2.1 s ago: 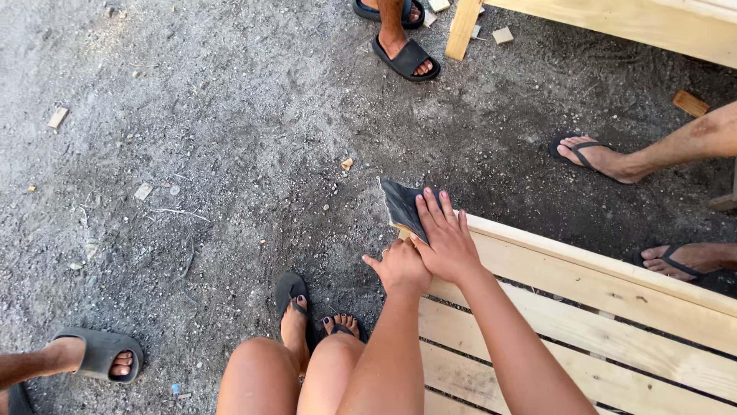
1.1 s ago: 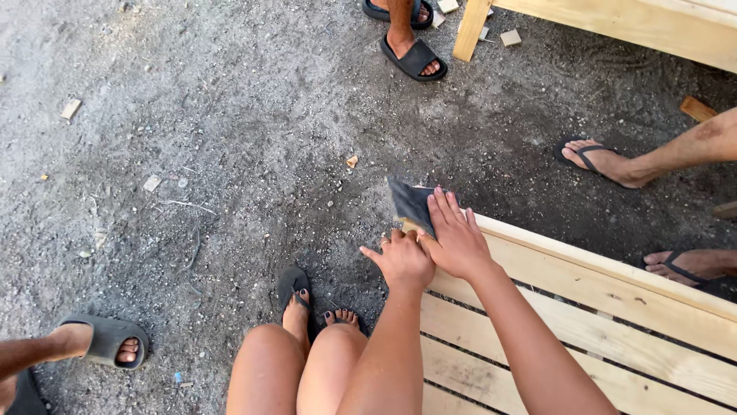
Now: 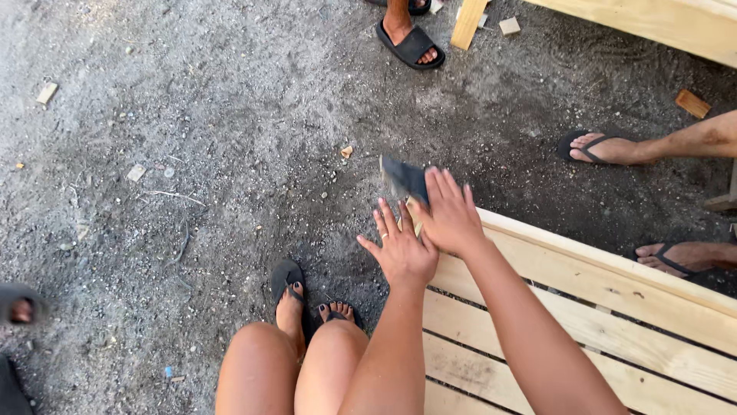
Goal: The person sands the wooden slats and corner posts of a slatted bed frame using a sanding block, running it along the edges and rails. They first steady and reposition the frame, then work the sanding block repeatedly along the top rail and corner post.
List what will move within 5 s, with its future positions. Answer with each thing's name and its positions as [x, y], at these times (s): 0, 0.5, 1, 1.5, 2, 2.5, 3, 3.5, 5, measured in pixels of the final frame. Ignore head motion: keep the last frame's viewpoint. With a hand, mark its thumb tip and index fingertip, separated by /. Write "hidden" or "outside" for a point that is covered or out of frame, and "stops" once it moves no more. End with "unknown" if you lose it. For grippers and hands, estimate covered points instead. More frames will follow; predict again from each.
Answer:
folded dark gray sandpaper sheet: [408, 181] [412, 171] [409, 165] [414, 164] [415, 159] [419, 187] [465, 215] [469, 225] [394, 247]
left hand: [424, 227]/[399, 205] [425, 227]/[400, 205] [425, 227]/[400, 205] [425, 228]/[403, 207] [425, 226]/[405, 203] [412, 217]/[401, 204] [358, 187]/[404, 169] [493, 237]/[486, 222] [411, 259]/[414, 227]
right hand: [416, 204]/[432, 170] [418, 199]/[435, 169] [414, 191]/[431, 164] [417, 191]/[434, 164] [414, 176]/[429, 153] [422, 227]/[423, 189] [523, 244]/[503, 220] [464, 272]/[470, 230] [455, 271]/[474, 240]

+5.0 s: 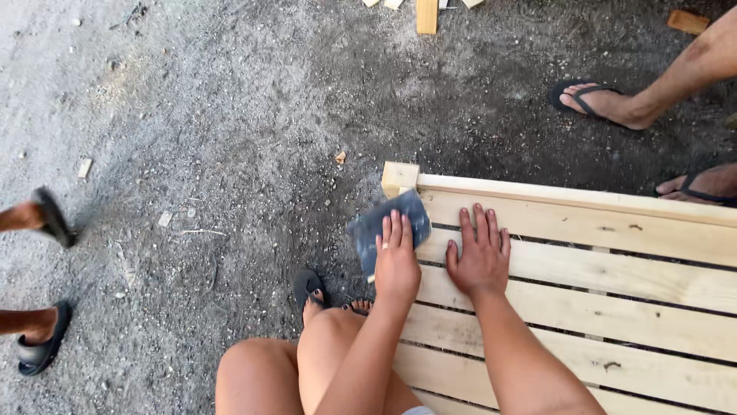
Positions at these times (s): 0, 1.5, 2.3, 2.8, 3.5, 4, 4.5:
folded dark gray sandpaper sheet: [388, 232] [400, 173] [408, 169] [404, 203] [394, 244] [393, 232] [397, 229]
left hand: [407, 240]/[403, 209] [426, 182]/[419, 153] [426, 177]/[423, 150] [420, 218]/[422, 192] [411, 257]/[411, 230] [418, 252]/[397, 210] [412, 215]/[389, 203]

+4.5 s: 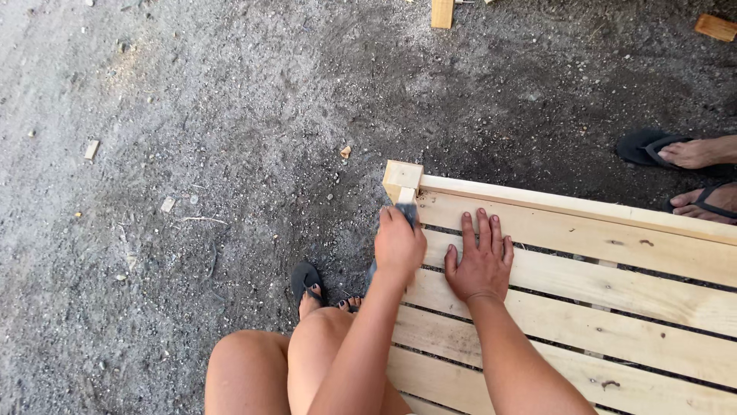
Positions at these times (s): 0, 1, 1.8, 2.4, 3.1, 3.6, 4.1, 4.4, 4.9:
folded dark gray sandpaper sheet: [398, 231] [407, 235] [408, 225] [407, 231] [415, 202] [398, 239] [399, 239] [397, 248] [404, 233]
left hand: [415, 218]/[392, 204] [413, 229]/[397, 207] [412, 224]/[402, 216] [409, 238]/[394, 223] [416, 215]/[408, 208] [432, 218]/[401, 193] [424, 222]/[404, 196] [429, 228]/[405, 199] [423, 217]/[403, 191]
right hand: [452, 247]/[467, 213] [456, 248]/[470, 214] [456, 246]/[471, 212] [449, 234]/[462, 205] [448, 228]/[455, 198] stops

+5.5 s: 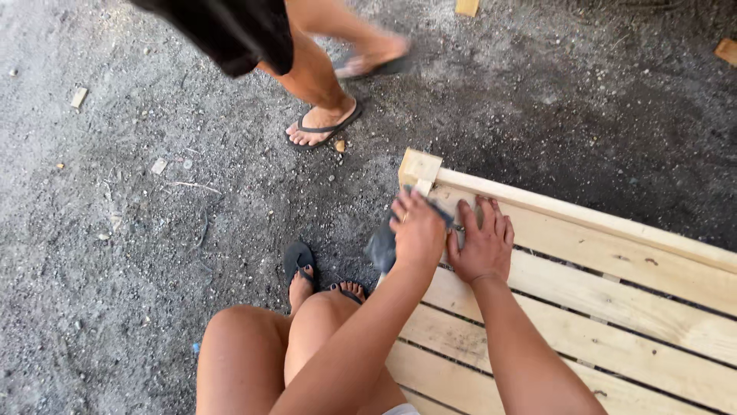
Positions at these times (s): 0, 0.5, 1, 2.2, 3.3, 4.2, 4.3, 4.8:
folded dark gray sandpaper sheet: [403, 231] [398, 241] [349, 169] [407, 187] [416, 161] [394, 218] [388, 229] [410, 186]
left hand: [429, 218]/[411, 190] [422, 223]/[408, 196] [372, 179]/[372, 155] [440, 200]/[436, 161] [456, 168]/[450, 130] [417, 233]/[418, 197] [402, 246]/[402, 211] [434, 201]/[432, 170]

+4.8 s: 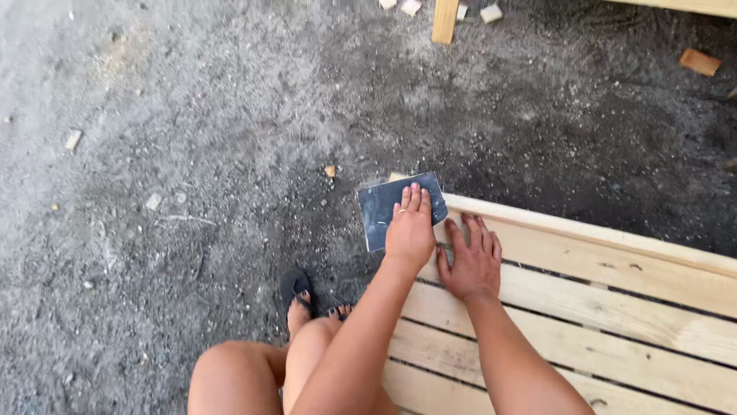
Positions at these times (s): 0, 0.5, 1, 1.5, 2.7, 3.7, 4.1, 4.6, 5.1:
folded dark gray sandpaper sheet: [398, 209] [399, 203] [385, 172] [397, 193] [396, 195] [408, 194] [398, 190] [394, 188] [402, 174]
left hand: [422, 223]/[419, 192] [423, 215]/[422, 185] [398, 183]/[382, 164] [408, 205]/[398, 173] [401, 210]/[392, 187] [407, 212]/[408, 183] [406, 213]/[397, 180] [402, 208]/[389, 177] [405, 198]/[394, 167]
right hand: [441, 250]/[449, 221] [441, 251]/[450, 220] [440, 250]/[449, 221] [441, 252]/[450, 223] [449, 184]/[456, 190] stops

